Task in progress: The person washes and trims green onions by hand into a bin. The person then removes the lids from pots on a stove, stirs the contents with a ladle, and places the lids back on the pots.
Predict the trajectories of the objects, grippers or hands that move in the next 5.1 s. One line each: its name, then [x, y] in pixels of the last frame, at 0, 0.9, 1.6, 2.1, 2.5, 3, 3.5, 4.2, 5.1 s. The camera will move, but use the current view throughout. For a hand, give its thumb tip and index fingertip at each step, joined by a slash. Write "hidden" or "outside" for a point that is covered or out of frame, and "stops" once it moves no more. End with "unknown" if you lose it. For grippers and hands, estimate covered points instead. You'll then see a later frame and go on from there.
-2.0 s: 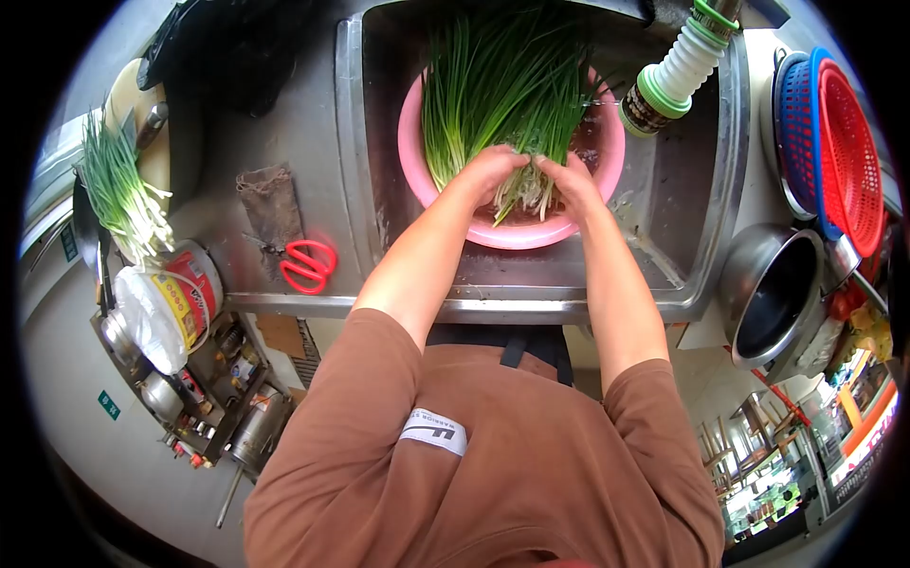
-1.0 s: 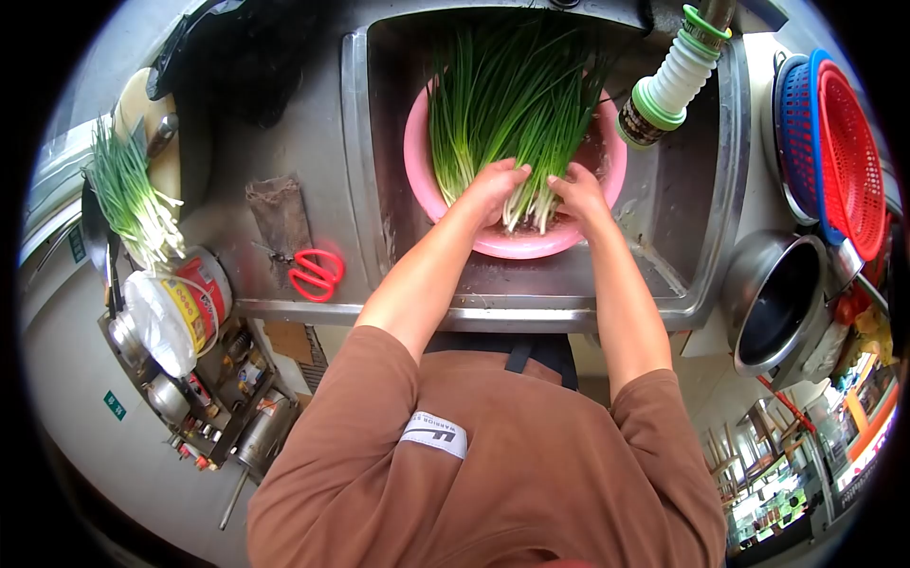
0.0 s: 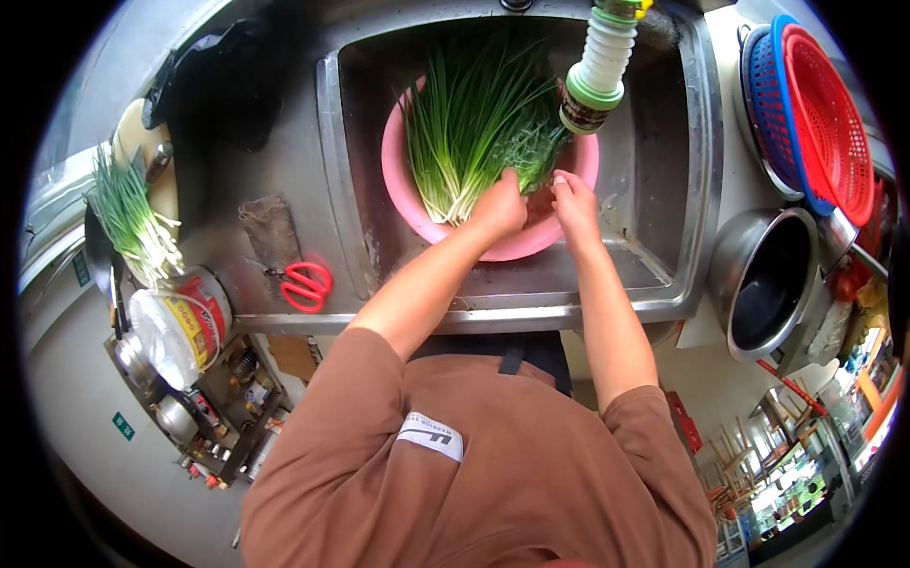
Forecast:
bunch of green onions: [529, 153] [417, 221] [37, 325] [101, 236] hidden hidden hidden hidden hidden
loose green onion leaf: hidden hidden hidden hidden hidden hidden [625, 144] [663, 161] hidden
left hand: [520, 200]/[511, 189] [355, 270]/[367, 230] [60, 342]/[58, 340] [139, 233]/[127, 242] [170, 271]/[158, 257] [361, 289]/[357, 269] [495, 231]/[504, 223] [467, 174]/[476, 168] [514, 189]/[507, 181]
right hand: [558, 177]/[556, 170] [538, 190]/[535, 186] [494, 175]/[516, 157] [501, 177]/[523, 157] [526, 179]/[535, 167] [545, 147]/[546, 142] [643, 136]/[640, 130] [740, 172]/[740, 163] [522, 185]/[525, 175]

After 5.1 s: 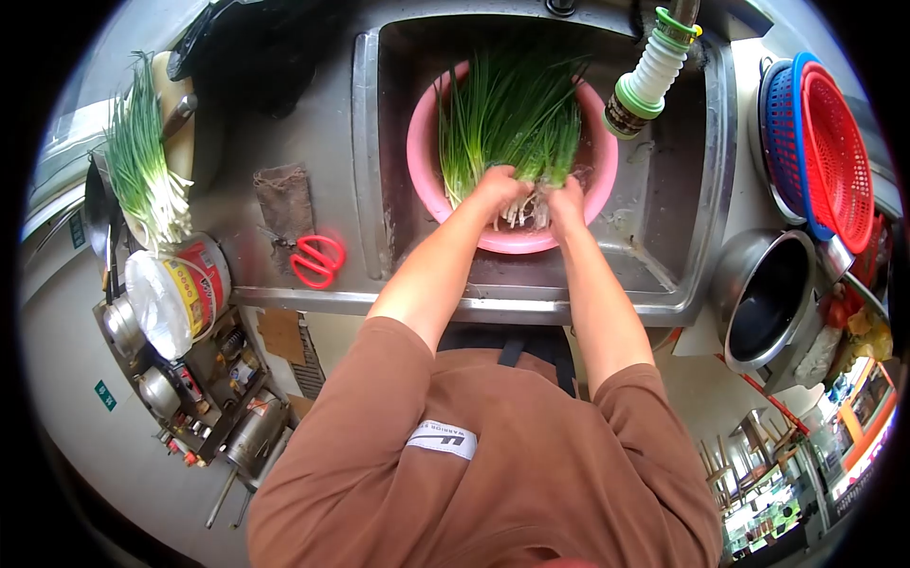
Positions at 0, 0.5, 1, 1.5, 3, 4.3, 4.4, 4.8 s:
bunch of green onions: [543, 156] [545, 156] [544, 150] [536, 145] [551, 152] [457, 190] [445, 190] [464, 203]
left hand: [533, 186]/[526, 178] [523, 177]/[524, 172] [529, 179]/[533, 170] [522, 175]/[524, 160] [541, 188]/[534, 156] [434, 285]/[433, 260] [431, 287]/[433, 263] [406, 297]/[412, 261]
right hand: [540, 184]/[543, 174] [537, 178]/[538, 166] [536, 176]/[537, 169] [531, 174]/[533, 166] [569, 184]/[574, 171] [451, 215]/[435, 198] [444, 210]/[429, 191] [534, 113]/[530, 99]

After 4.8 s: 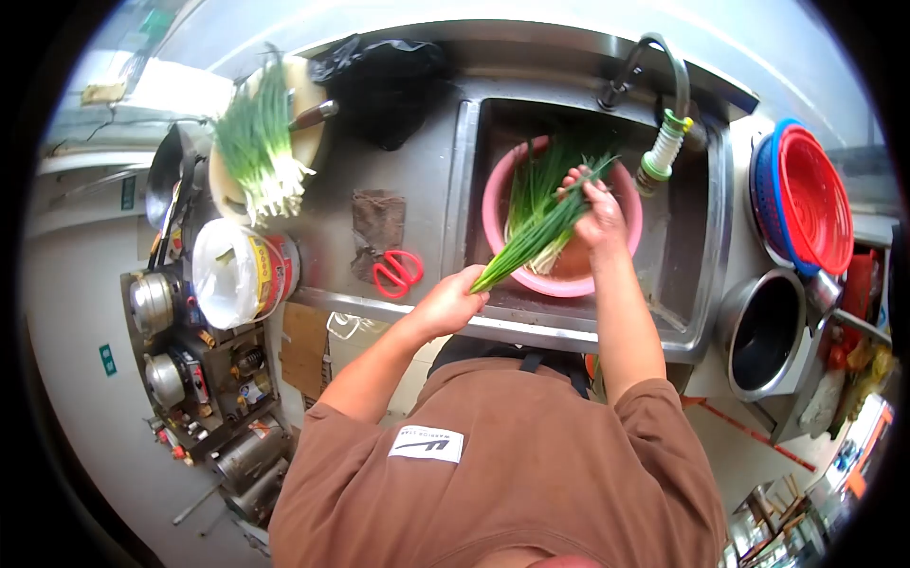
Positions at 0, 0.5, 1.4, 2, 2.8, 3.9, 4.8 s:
bunch of green onions: [540, 231] [209, 156] [222, 156] [231, 149] [227, 159] hidden hidden
left hand: [491, 293]/[496, 269] [222, 220]/[225, 203] [260, 178]/[263, 170] [271, 173]/[273, 177] [275, 174]/[275, 172] [273, 209]/[273, 208] [260, 269]/[259, 266]
right hand: [587, 179]/[585, 170] [603, 227]/[597, 223] [590, 223]/[585, 220] [604, 237]/[600, 233] [601, 234]/[596, 230] [289, 185]/[301, 195] [274, 162]/[277, 151]

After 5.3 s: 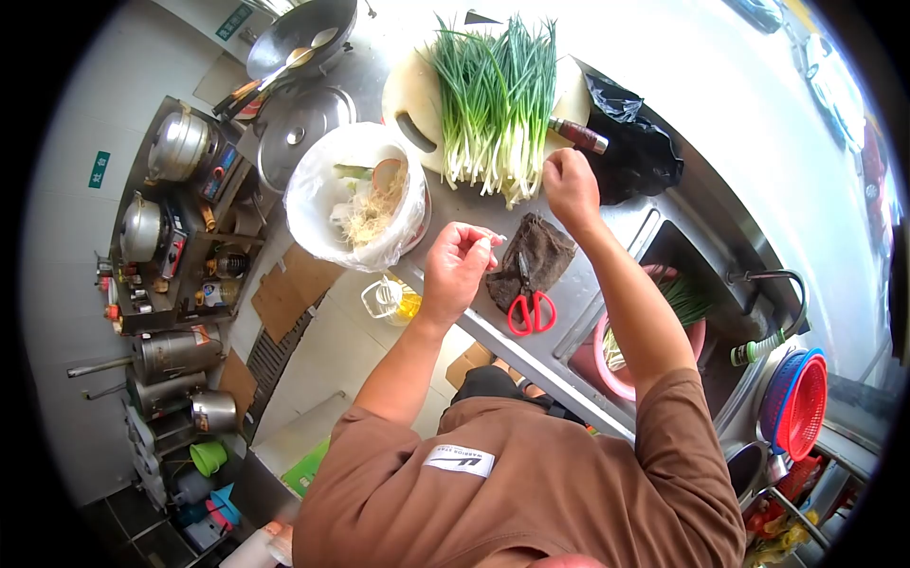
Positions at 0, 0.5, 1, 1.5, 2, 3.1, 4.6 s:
left hand: [487, 242]/[488, 240] [506, 220]/[501, 199] [504, 203]/[503, 194] [491, 244]/[493, 242] [489, 236]/[490, 233] [512, 216]/[514, 209] [464, 176]/[457, 181]
right hand: [552, 164]/[556, 161] [539, 195]/[542, 192] [538, 201]/[541, 199] [524, 216]/[527, 218] [522, 220]/[523, 227] [531, 188]/[530, 183] [506, 221]/[504, 223]

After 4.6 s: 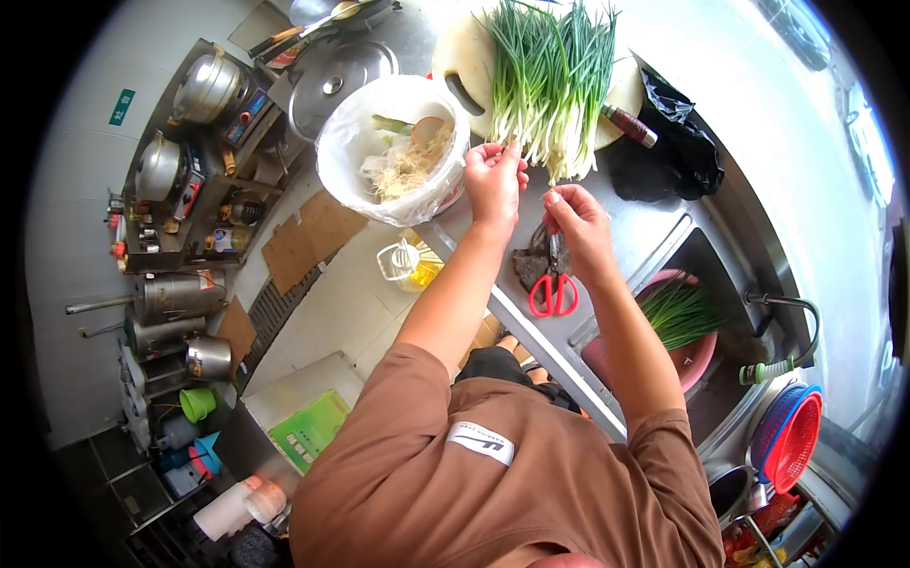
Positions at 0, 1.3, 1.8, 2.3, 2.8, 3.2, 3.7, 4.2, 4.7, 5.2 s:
pale onion skin scraps: hidden [525, 237] [509, 242] [489, 249] hidden hidden hidden hidden hidden hidden
left hand: [514, 143]/[504, 147] [530, 246]/[529, 241] [504, 219]/[501, 217] [483, 243]/[485, 242] [383, 136]/[377, 129] [406, 166]/[400, 133] [354, 335]/[351, 329] [321, 403]/[320, 397] [270, 396]/[273, 395] [295, 391]/[303, 392]
right hand: [553, 195]/[549, 197] [530, 226]/[529, 229] [567, 254]/[565, 258] [499, 257]/[491, 240] [548, 289]/[538, 267] [637, 366]/[635, 355] [628, 389]/[626, 380] [454, 334]/[449, 325] [271, 286]/[271, 274] [199, 251]/[199, 247]

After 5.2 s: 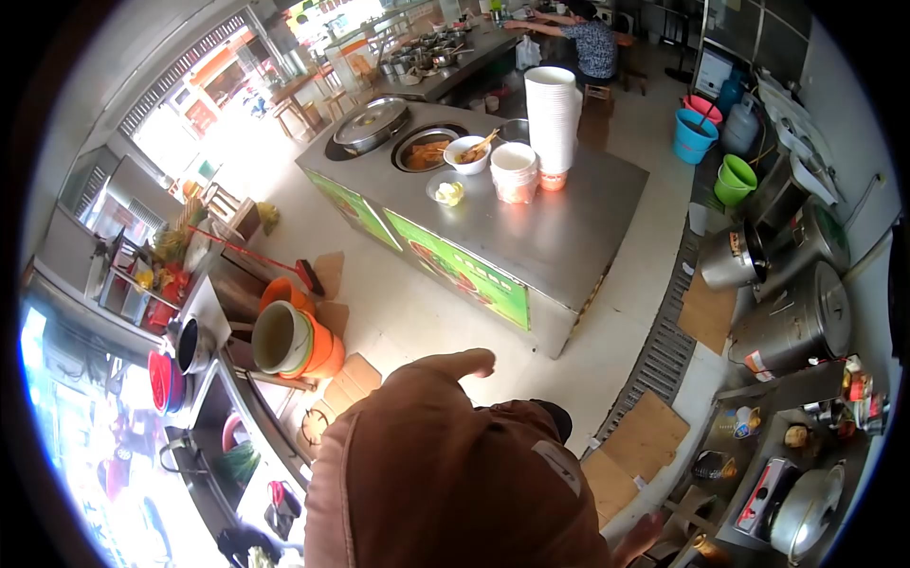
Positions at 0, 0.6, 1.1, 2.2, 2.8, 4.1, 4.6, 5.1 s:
left hand: [491, 372]/[484, 372] [657, 345]/[660, 343] [627, 385]/[625, 385] [675, 428]/[669, 425] [668, 429]/[663, 424] [660, 398]/[654, 397] [667, 412]/[661, 410] [684, 425]/[680, 424]
right hand: [648, 516]/[657, 513] [680, 538]/[684, 537] outside unknown

